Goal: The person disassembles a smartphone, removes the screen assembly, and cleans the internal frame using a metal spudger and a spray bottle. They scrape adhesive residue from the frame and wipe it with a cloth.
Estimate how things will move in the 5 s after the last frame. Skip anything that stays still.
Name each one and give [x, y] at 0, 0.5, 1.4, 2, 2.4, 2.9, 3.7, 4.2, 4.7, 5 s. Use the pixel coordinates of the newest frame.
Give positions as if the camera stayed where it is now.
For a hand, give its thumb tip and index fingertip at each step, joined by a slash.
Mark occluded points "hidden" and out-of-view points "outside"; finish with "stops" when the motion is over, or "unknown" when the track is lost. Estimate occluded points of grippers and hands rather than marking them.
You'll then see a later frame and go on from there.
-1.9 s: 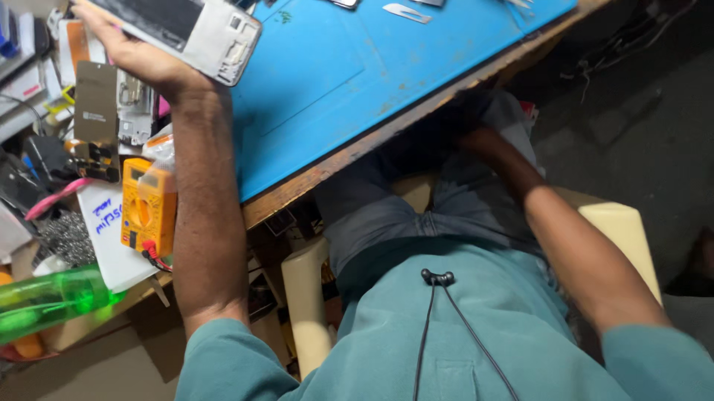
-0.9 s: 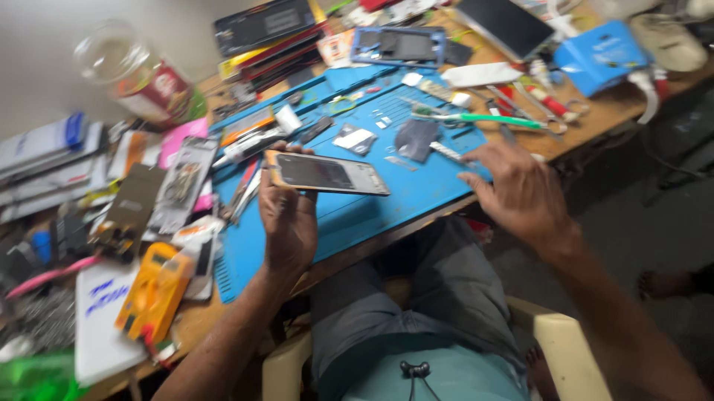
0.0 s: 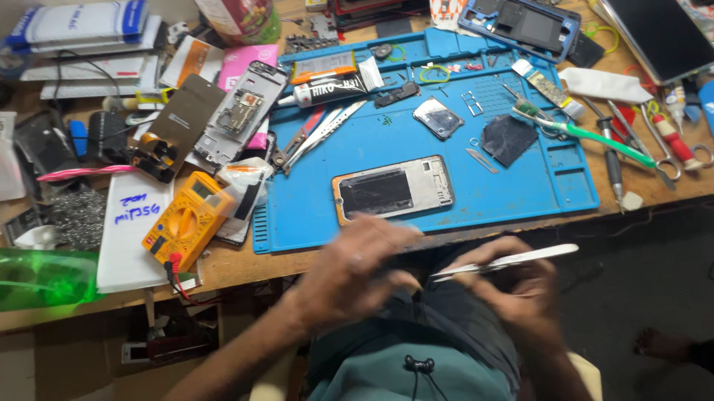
metal tweezers: [508, 261] [532, 224] [497, 226] [484, 234] [483, 233] [478, 227] [528, 214] [532, 177] [536, 175] [538, 174]
green and white toothbrush: [585, 135] [585, 135] [585, 135] [585, 135] [585, 135] [585, 135] [585, 135] [585, 135] [515, 147] [472, 155]
left hand: [407, 284]/[412, 235] [355, 234]/[336, 165] [365, 236]/[335, 172] [365, 237]/[340, 178] [365, 239]/[341, 180] [364, 239]/[341, 181] [364, 236]/[339, 175] [360, 221]/[343, 160] [244, 227]/[181, 196] outside
right hand: [464, 277]/[477, 263] [493, 211]/[502, 196] [465, 207]/[472, 197] [462, 210]/[467, 202] [463, 209]/[468, 202] [459, 204]/[466, 194] [503, 195]/[504, 189] [561, 166]/[577, 153] unknown

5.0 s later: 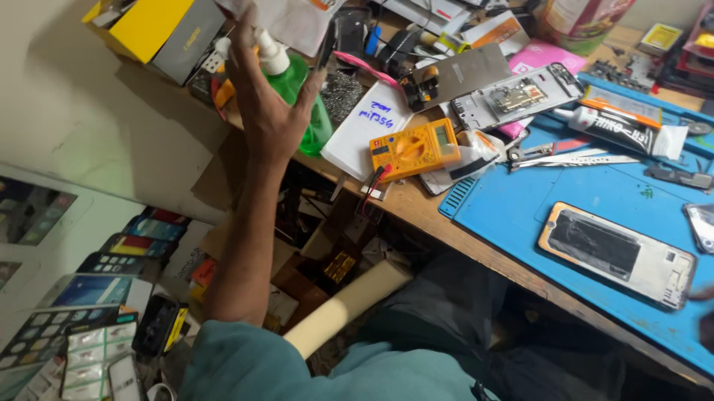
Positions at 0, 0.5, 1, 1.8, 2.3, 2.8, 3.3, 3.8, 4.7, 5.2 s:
green and white toothbrush: outside [663, 243] [695, 245] [622, 213] [593, 232] [586, 245] [702, 303] outside [706, 320] [695, 336]
green spray bottle: [295, 98] [281, 104] [282, 83] [541, 189] [531, 190] [534, 191] [306, 80] [307, 98] [328, 123] [328, 123]
left hand: [320, 75]/[247, 29] [281, 105]/[261, 96] [292, 75]/[205, 28] [583, 205]/[577, 107] [570, 208]/[564, 127] [579, 214]/[573, 126] [344, 60]/outside [350, 112]/[285, 62] [589, 281]/[635, 258] [590, 283]/[636, 258]
right hand: [656, 265]/[669, 246] [647, 274]/[674, 263] [661, 284]/[687, 252] [587, 262]/[611, 210] [551, 265]/[579, 206] [556, 267]/[583, 209] [608, 276]/[646, 234] outside [682, 368]/[695, 303] [684, 381]/[695, 310]

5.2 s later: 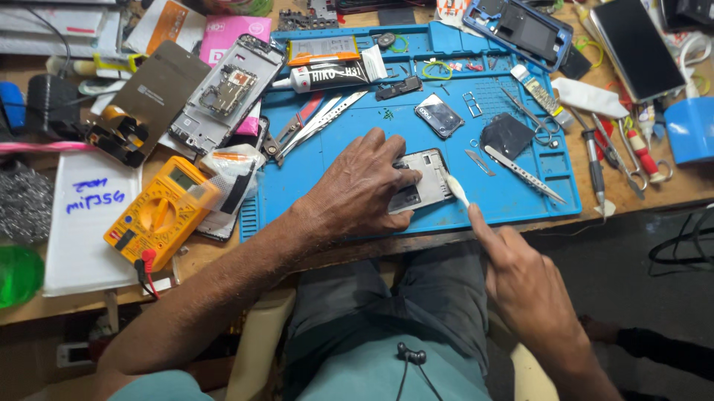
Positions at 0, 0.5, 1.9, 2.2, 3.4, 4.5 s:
metal tweezers: [524, 174] [524, 174] [524, 174] [524, 174] [592, 185] [499, 225]
green and white toothbrush: [475, 218] [466, 190] [496, 199] [473, 210] [608, 154] [608, 154]
right hand: [489, 244]/[467, 192] [489, 228]/[467, 182] [495, 232]/[486, 186] [491, 240]/[470, 196] [527, 188]/[547, 172] [462, 198]/[467, 187]

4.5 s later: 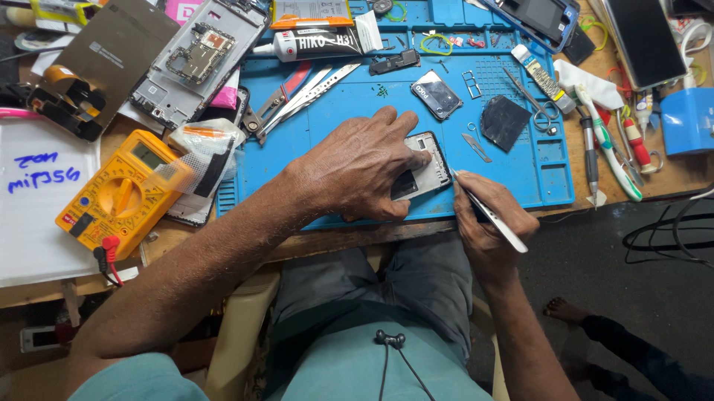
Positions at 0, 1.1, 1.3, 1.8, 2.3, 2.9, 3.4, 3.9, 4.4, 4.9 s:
metal tweezers: [491, 214] [485, 209] [485, 205] [482, 207] [482, 199] [482, 188] [484, 172] [488, 174] [504, 175] [488, 183]
right hand: [455, 186]/[461, 174] [459, 183]/[464, 170] [460, 181]/[461, 167] [457, 178]/[459, 165] [453, 173]/[456, 161] [451, 160]/[452, 147] [449, 154]/[452, 143] [458, 155]/[457, 142] [476, 153]/[475, 136] [460, 161]/[460, 146]

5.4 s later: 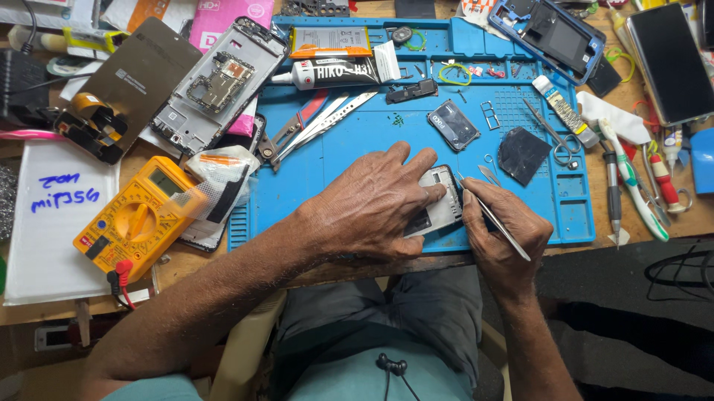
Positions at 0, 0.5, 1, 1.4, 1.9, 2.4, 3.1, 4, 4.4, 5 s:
silver phone frame with orange edge: [409, 207] [408, 207] [402, 194] [406, 191] [406, 191] [406, 191] [402, 190] [399, 190] stops
metal tweezers: [494, 218] [492, 218] [543, 227] [552, 251] [553, 252] [554, 257] [543, 256] stops
left hand: [413, 243]/[430, 198] [413, 242]/[429, 198] [392, 226]/[433, 187] [395, 230]/[438, 184] [393, 235]/[440, 182] [413, 254]/[429, 219] [420, 193]/[448, 176] [419, 189]/[452, 173] [414, 192]/[455, 171] [413, 196]/[453, 175]
right hand: [467, 196]/[470, 179] [465, 194]/[466, 180] [515, 198]/[519, 183] [530, 220]/[535, 206] [528, 224]/[535, 211] [529, 227]/[538, 215] [518, 228]/[531, 215] stops

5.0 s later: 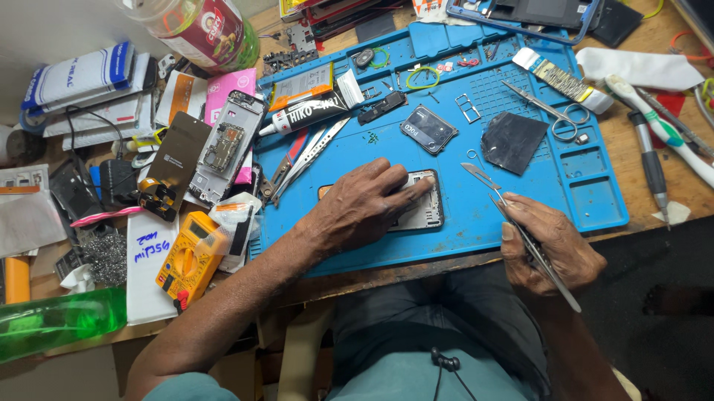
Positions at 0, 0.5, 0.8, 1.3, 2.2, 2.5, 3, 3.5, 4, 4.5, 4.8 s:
silver phone frame with orange edge: [382, 203] [374, 209] [374, 209] [374, 210] [388, 243] stops
metal tweezers: [537, 251] [534, 266] [496, 332] [478, 240] [424, 252] [421, 252] [413, 269] [435, 220] [421, 192] [414, 209] [428, 203]
left hand: [398, 205]/[429, 180] [424, 244]/[430, 224] [409, 285]/[412, 288] [339, 246]/[312, 177] [382, 300]/[334, 242] [383, 301]/[338, 244] [380, 297]/[337, 248] stops
right hand: [503, 220]/[512, 206] [497, 247]/[498, 227] [468, 317]/[467, 294] [445, 223]/[446, 206] [397, 236]/[395, 221] [396, 237]/[391, 224] [386, 247]/[379, 234] [392, 227]/[388, 214] [387, 212]/[385, 198] [406, 211]/[401, 196] [410, 199]/[407, 186]

